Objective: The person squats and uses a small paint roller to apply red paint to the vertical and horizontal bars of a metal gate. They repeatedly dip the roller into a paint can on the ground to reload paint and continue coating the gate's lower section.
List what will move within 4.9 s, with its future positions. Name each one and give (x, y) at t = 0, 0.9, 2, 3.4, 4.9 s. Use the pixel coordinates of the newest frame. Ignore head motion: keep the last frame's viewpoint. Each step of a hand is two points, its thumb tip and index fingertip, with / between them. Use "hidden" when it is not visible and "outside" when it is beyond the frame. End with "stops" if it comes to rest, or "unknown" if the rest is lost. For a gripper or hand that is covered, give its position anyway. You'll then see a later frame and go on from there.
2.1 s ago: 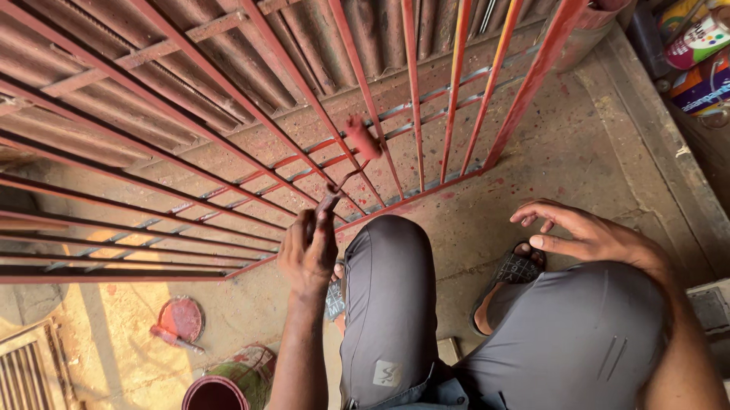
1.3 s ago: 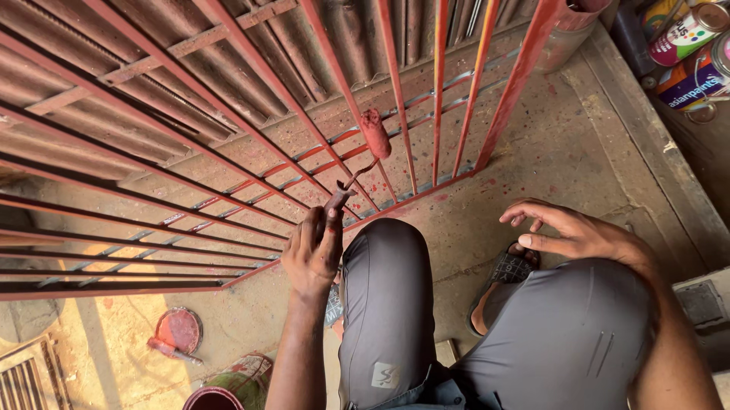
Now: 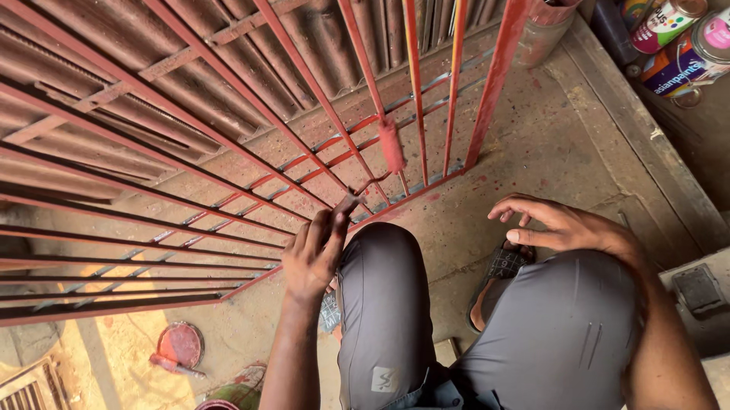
small red paint roller: (380, 178) (386, 157) (419, 140) (450, 118) (424, 138)
left hand: (337, 223)/(339, 205) (350, 215)/(357, 190) (379, 203)/(389, 175) (409, 184)/(420, 158) (384, 193)/(392, 169)

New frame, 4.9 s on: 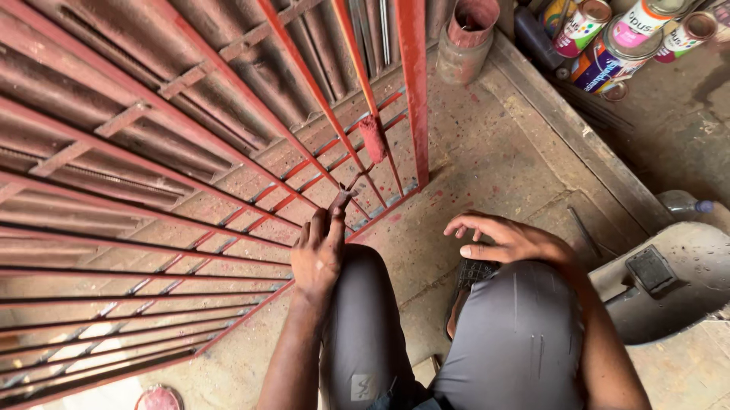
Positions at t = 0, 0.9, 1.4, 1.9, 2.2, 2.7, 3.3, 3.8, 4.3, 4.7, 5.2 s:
small red paint roller: (364, 172) (386, 152) (385, 167) (379, 160) (390, 152) (389, 167) (387, 162) (386, 159) (358, 196) (354, 191) (356, 180)
left hand: (335, 229)/(338, 206) (355, 214)/(363, 188) (349, 203)/(339, 194) (345, 191)/(338, 192) (354, 189)/(343, 191) (358, 194)/(351, 199) (354, 192)/(345, 195) (356, 208)/(365, 182) (322, 228)/(314, 234) (323, 221)/(317, 225) (331, 210)/(328, 199)

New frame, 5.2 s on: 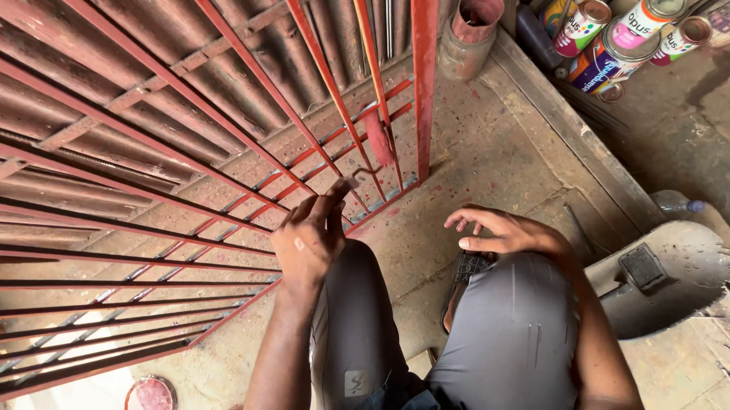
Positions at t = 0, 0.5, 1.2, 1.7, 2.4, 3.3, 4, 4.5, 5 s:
small red paint roller: (366, 170) (351, 163) (355, 179) (370, 140) outside (388, 156) (345, 146) outside (349, 172)
left hand: (340, 199)/(337, 188) (310, 178)/(300, 172) (310, 212)/(301, 207) (344, 187)/(329, 188) (296, 16)/(284, 40) (355, 203)/(341, 204) (317, 193)/(301, 206) (241, 90)/(230, 110) (326, 214)/(314, 216)

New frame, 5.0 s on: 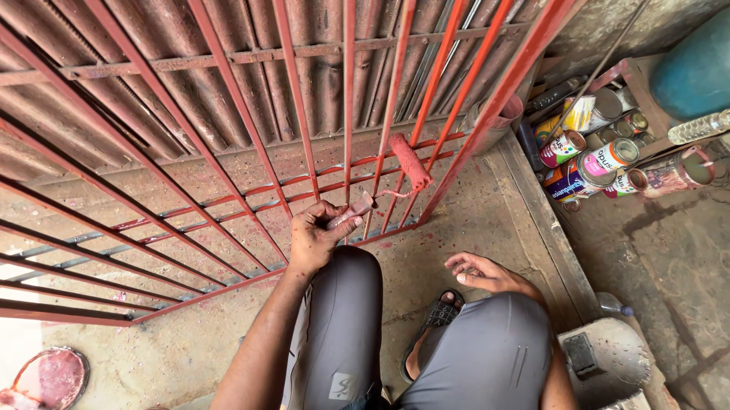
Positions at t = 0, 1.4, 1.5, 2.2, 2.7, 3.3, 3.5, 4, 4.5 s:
small red paint roller: (389, 191) (388, 52) (381, 97) (344, 207) (332, 142) (339, 159) (337, 209) (314, 204) (268, 21)
left hand: (356, 221)/(344, 220) (342, 126)/(317, 139) (341, 154)/(316, 168) (311, 237)/(294, 235) (301, 187)/(280, 206) (314, 199)/(292, 212) (314, 236)/(299, 241) (287, 235)/(276, 236) (218, 107)/(202, 110)

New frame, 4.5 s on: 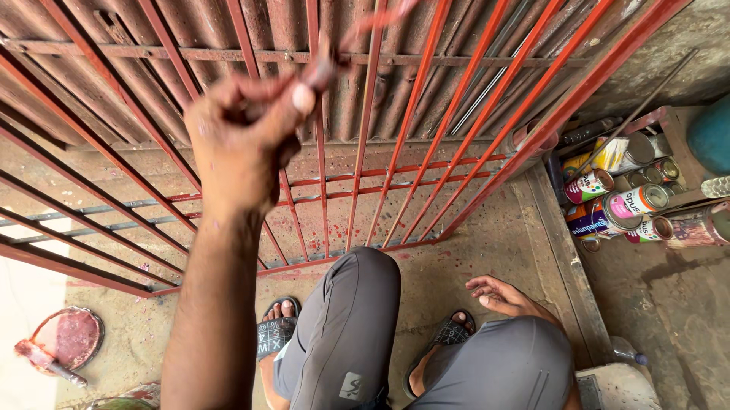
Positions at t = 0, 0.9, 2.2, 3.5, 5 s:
small red paint roller: (363, 25) (373, 221) (353, 137) (306, 62) (306, 178)
left hand: (302, 97)/(284, 99) (324, 242)/(314, 232) (320, 184)/(305, 190) (257, 133)/(243, 136) (280, 213)/(267, 217)

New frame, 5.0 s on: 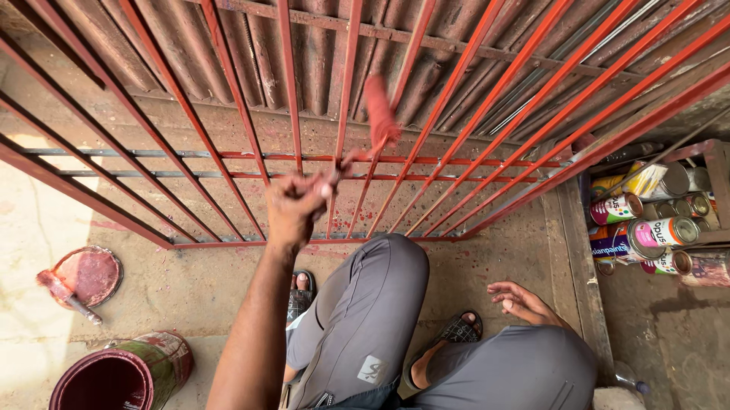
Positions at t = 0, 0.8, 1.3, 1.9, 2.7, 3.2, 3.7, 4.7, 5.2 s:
small red paint roller: (359, 155) (356, 192) (329, 203) (327, 54) (333, 227) (423, 215) (448, 217) (463, 218) (441, 223)
left hand: (328, 187)/(314, 189) (330, 211)/(317, 210) (300, 219)/(291, 212) (259, 118)/(244, 105) (304, 238)/(294, 226) (379, 224)/(370, 216) (424, 241)/(419, 229) (450, 262)/(438, 248) (410, 255)/(407, 248)

